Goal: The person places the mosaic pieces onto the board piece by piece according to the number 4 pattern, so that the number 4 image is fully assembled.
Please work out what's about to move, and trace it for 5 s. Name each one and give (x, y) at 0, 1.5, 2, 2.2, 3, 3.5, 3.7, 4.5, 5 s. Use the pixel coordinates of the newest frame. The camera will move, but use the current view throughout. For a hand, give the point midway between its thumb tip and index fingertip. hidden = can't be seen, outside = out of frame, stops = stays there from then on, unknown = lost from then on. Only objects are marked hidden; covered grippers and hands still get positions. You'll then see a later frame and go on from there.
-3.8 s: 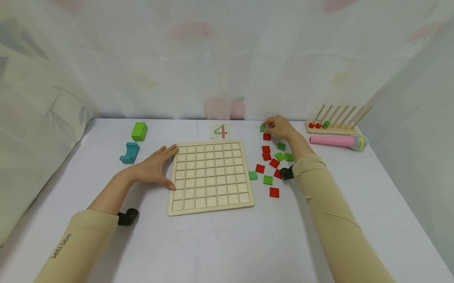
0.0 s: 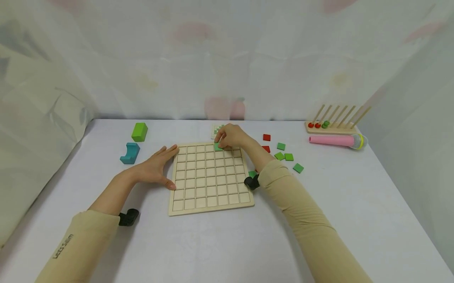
green square mosaic tile: (253, 175) (253, 175) (253, 175) (253, 175) (253, 173) (255, 166) (251, 160) (231, 140) (221, 137)
right hand: (212, 145) (239, 149) (249, 172) (249, 174) (249, 176) (250, 168) (247, 162) (226, 142) (216, 137)

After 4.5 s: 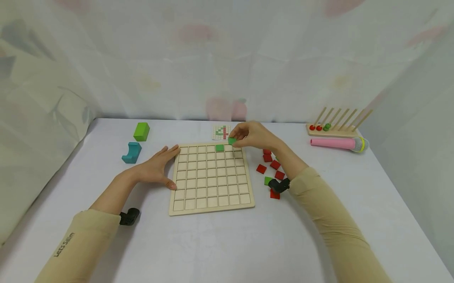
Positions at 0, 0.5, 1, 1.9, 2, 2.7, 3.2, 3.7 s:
green square mosaic tile: (232, 141) (222, 138) (212, 143) (211, 154) stops
right hand: (227, 143) (217, 138) (207, 141) (206, 153) stops

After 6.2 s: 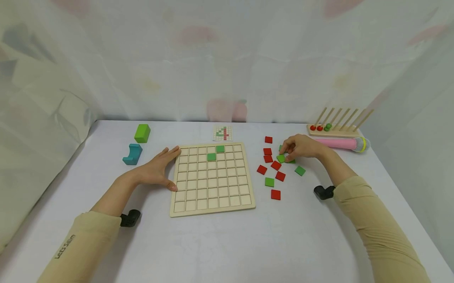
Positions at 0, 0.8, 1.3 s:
lime green square mosaic tile: (281, 159) (278, 153) (254, 145)
right hand: (279, 158) (275, 150) (252, 144)

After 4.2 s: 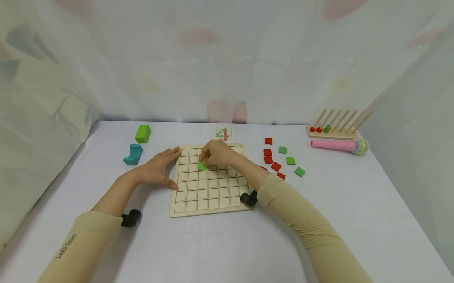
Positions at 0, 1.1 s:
right hand: (197, 164) (223, 144)

